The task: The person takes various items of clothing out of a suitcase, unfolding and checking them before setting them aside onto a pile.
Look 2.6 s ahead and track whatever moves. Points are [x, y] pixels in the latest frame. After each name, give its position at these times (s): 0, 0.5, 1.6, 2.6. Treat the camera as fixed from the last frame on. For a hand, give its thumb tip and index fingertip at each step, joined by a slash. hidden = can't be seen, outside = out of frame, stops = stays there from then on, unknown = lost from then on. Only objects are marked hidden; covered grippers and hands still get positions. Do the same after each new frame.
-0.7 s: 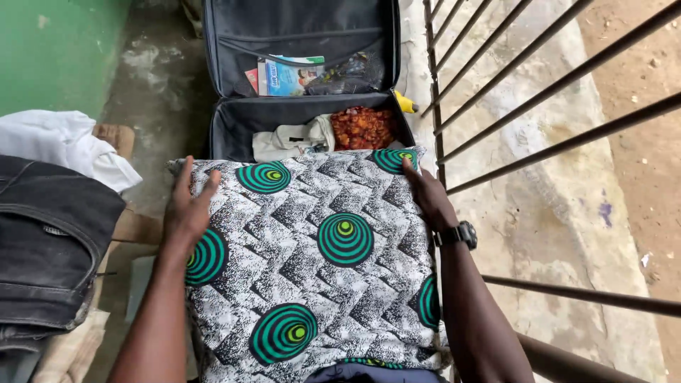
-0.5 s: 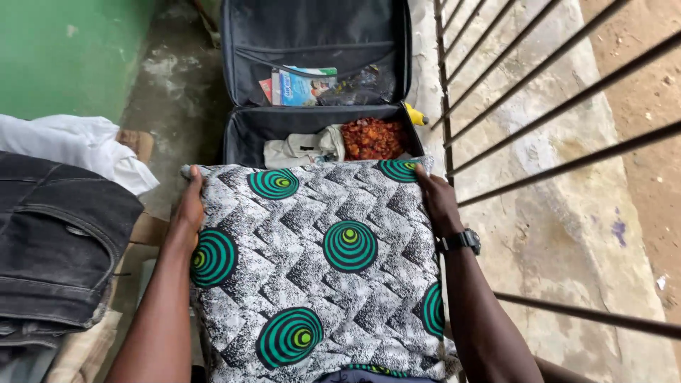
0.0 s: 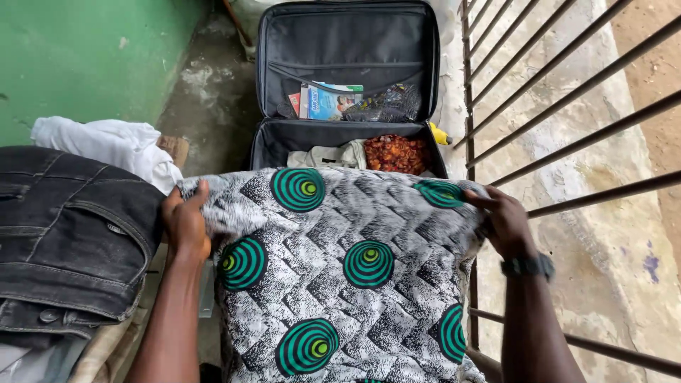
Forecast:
black and white patterned garment with green circles: [343, 271] [346, 289] [335, 282] [331, 269]
left hand: [206, 186]/[206, 185] [198, 338]/[185, 312] [211, 227]/[222, 222] [233, 153]/[237, 147]
right hand: [471, 199]/[474, 195] [499, 333]/[493, 320] [470, 217]/[462, 225] [418, 197]/[418, 169]

